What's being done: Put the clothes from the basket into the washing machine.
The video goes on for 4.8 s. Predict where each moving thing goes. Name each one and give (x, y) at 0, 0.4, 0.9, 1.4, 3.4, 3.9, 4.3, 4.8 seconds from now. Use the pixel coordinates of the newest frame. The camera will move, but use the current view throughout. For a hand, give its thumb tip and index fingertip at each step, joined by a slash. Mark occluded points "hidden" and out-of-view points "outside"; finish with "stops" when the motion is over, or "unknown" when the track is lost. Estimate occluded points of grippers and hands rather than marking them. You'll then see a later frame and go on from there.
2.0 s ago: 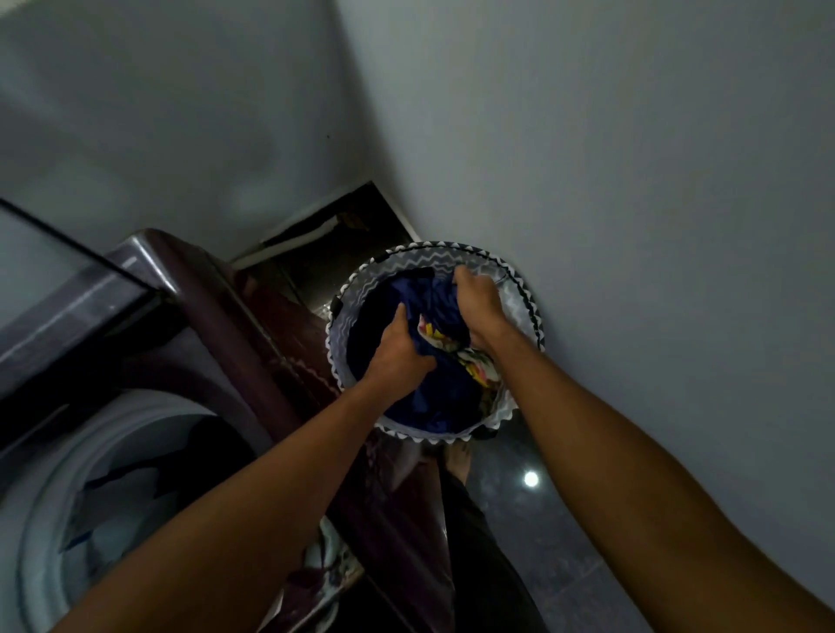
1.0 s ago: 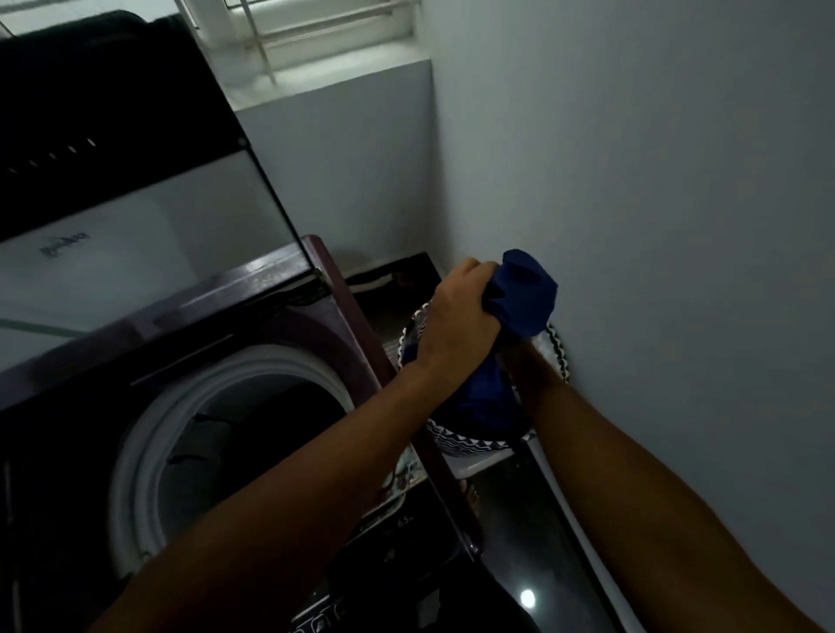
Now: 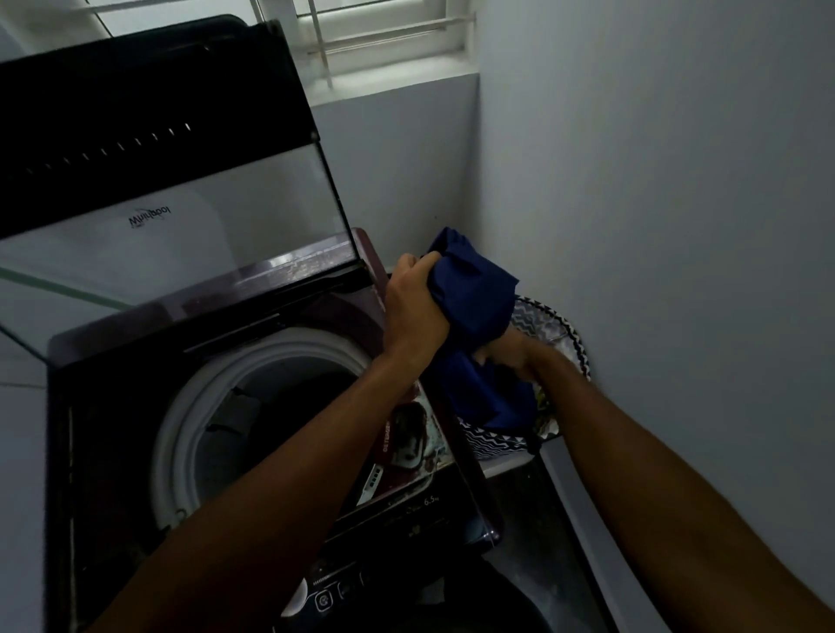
dark blue cloth: (475, 320) (473, 300) (364, 314) (395, 338) (427, 311) (404, 349) (404, 367) (439, 352)
left hand: (435, 279)/(441, 280) (420, 271)/(423, 263) (326, 302)/(313, 293) (315, 410)/(300, 385) (437, 334)/(429, 327) (292, 341)/(287, 339) (295, 419)/(288, 368) (374, 383)/(363, 328)
right hand: (477, 362)/(474, 354) (490, 325)/(486, 320) (363, 252)/(347, 248) (298, 375)/(308, 378) (450, 304)/(453, 306) (296, 317)/(299, 320) (340, 347)/(331, 348) (357, 345)/(353, 349)

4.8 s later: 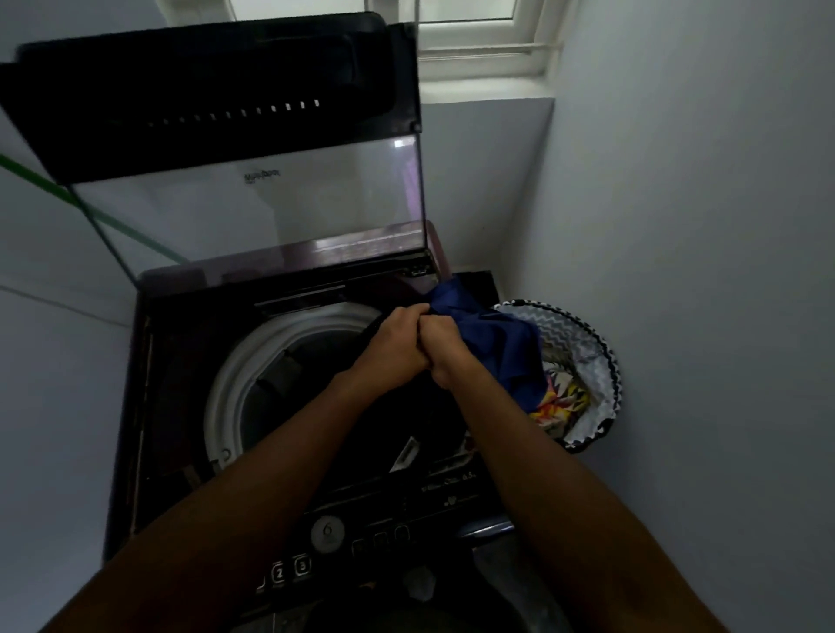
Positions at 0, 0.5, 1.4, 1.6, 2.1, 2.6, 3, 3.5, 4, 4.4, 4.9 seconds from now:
dark blue cloth: (493, 342) (470, 305) (493, 316) (482, 311) (427, 339) (432, 353) hidden hidden hidden hidden hidden
left hand: (429, 359)/(425, 308) (481, 351)/(471, 287) (465, 350)/(446, 295) (438, 353)/(411, 303) (342, 384)/(314, 349) (298, 383)/(294, 372) (317, 382)/(319, 364) (327, 363)/(327, 351) (431, 312)/(434, 319) (521, 341)/(520, 333) (535, 356)/(527, 345)
right hand: (418, 323)/(410, 327) (459, 318)/(482, 299) (443, 316)/(452, 310) (410, 313)/(418, 308) (317, 357)/(326, 357) (296, 387)/(298, 380) (365, 383)/(375, 363) (343, 366)/(349, 370) (444, 313)/(446, 314) (532, 354)/(530, 353) (558, 372)/(556, 379)

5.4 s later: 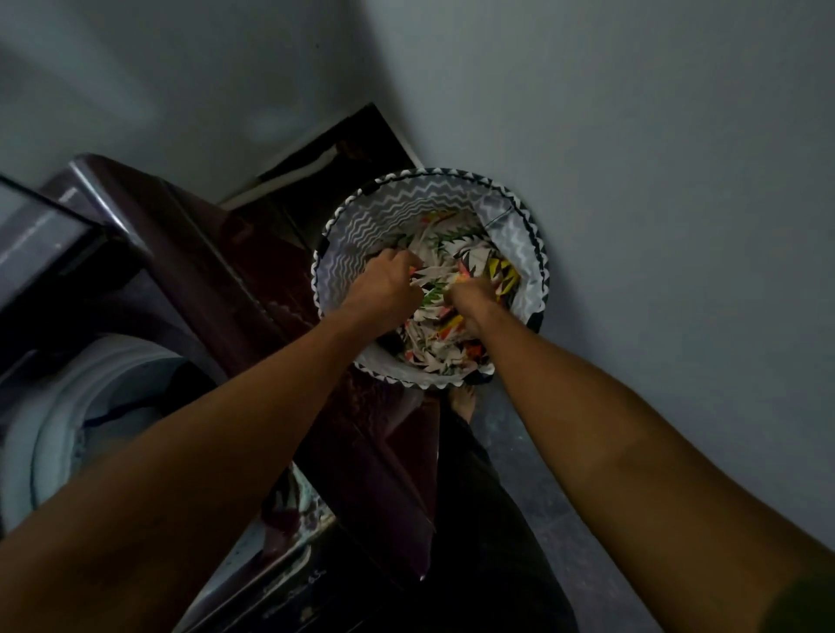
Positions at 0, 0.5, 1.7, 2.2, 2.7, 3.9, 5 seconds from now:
colorful patterned cloth: (444, 294) (414, 289) hidden hidden (130, 512) (256, 410) (39, 531)
left hand: (415, 291)/(412, 270) (423, 289)/(390, 250) unknown
right hand: (446, 300)/(453, 278) (389, 231)/(400, 224) unknown

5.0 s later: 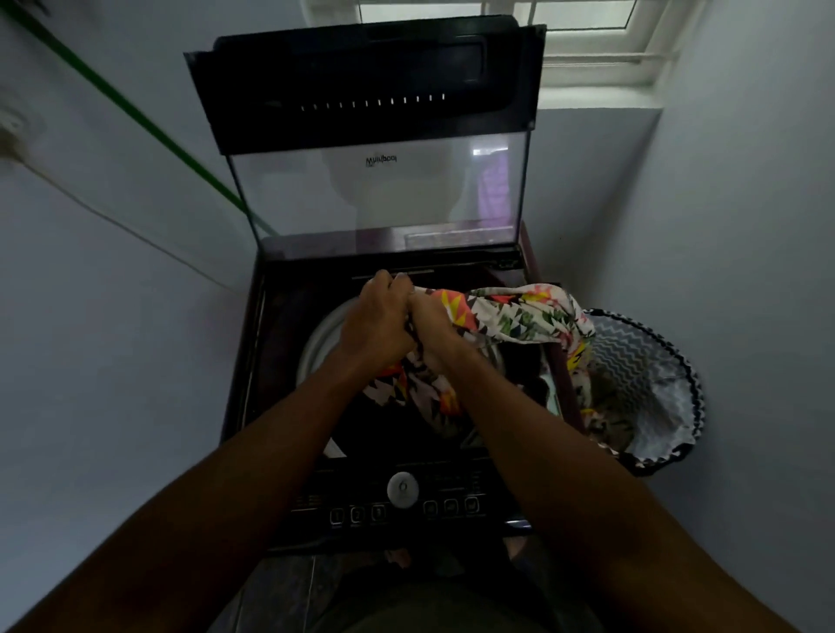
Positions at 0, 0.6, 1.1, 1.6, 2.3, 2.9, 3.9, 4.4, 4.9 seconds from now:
colorful patterned cloth: (483, 326) (517, 330) (539, 323) (529, 318) (552, 326) (475, 347) (491, 338) (504, 332) (480, 336)
left hand: (410, 330)/(407, 302) (446, 356)/(448, 324) (543, 340)/(542, 300) (545, 347)/(550, 298) (503, 336)/(505, 272) (400, 367)/(387, 317) (553, 351)/(567, 309) (566, 354)/(566, 305) (539, 351)/(541, 270)
right hand: (397, 305)/(389, 308) (442, 336)/(441, 333) (541, 305)/(539, 296) (529, 315)/(549, 311) (487, 300)/(492, 288) (385, 352)/(381, 341) (547, 325)/(559, 337) (552, 318)/(547, 330) (530, 295)/(547, 306)

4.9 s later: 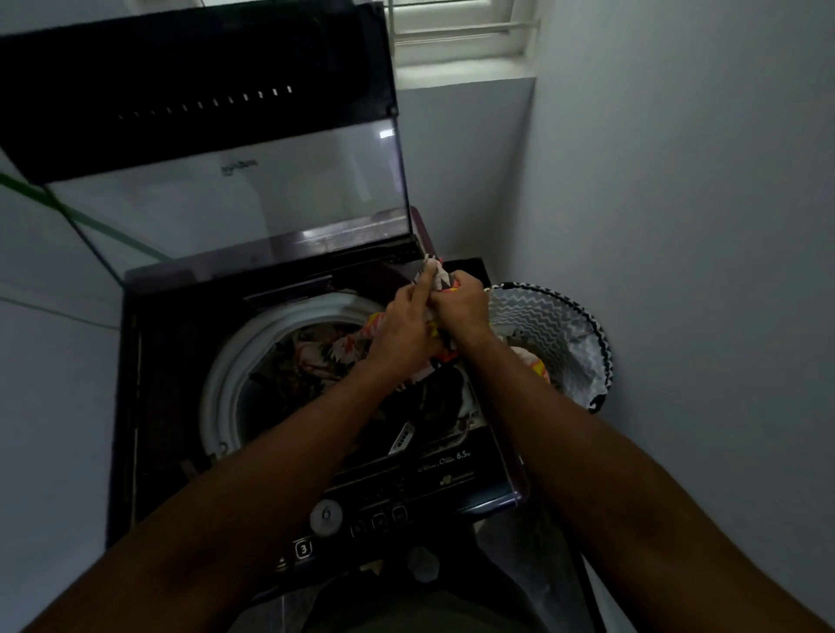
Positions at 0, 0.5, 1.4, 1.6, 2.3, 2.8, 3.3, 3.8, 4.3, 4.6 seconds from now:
colorful patterned cloth: (378, 342) (415, 319) (438, 324) (410, 319) (405, 322) (320, 375) (331, 407) (322, 363) stops
left hand: (445, 342)/(430, 262) (319, 351)/(284, 293) (376, 357)/(365, 314) (412, 344)/(404, 300) (379, 323)/(371, 289) (311, 392)/(311, 397) (295, 358)/(300, 338) (399, 311)/(399, 295) (523, 312)/(514, 309) (532, 325)/(523, 326)
right hand: (428, 288)/(444, 296) (283, 323)/(280, 316) (366, 321)/(364, 312) (406, 316)/(417, 277) (380, 322)/(372, 310) (304, 390)/(305, 361) (303, 363)/(308, 354) (413, 297)/(409, 292) (518, 327)/(516, 325) (538, 342)/(537, 341)

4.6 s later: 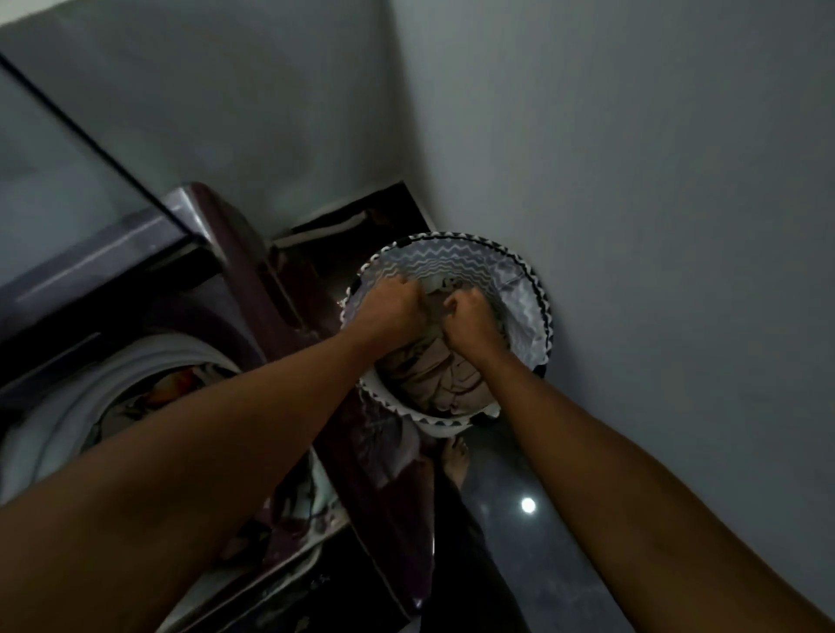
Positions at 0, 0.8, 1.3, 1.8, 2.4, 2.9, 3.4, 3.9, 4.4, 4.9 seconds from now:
beige cloth: (441, 365) (441, 349) (442, 327) (399, 286) (67, 361) (166, 422) (132, 492) (272, 402) (244, 399) (204, 459)
left hand: (425, 310)/(419, 307) (441, 328)/(418, 308) (443, 323)/(407, 281) (429, 307)/(352, 232) (143, 429)/(83, 401) (74, 499)/(77, 458) (123, 448)/(126, 357) (281, 355)/(279, 313) (106, 439)/(92, 419) (199, 417)/(166, 379)
right hand: (450, 317)/(450, 313) (448, 304)/(460, 306) (444, 289)/(447, 300) (428, 225)/(433, 243) outside outside/(33, 491) (104, 380)/(82, 415) (313, 318)/(304, 305) (138, 418)/(133, 393) (178, 378)/(183, 357)

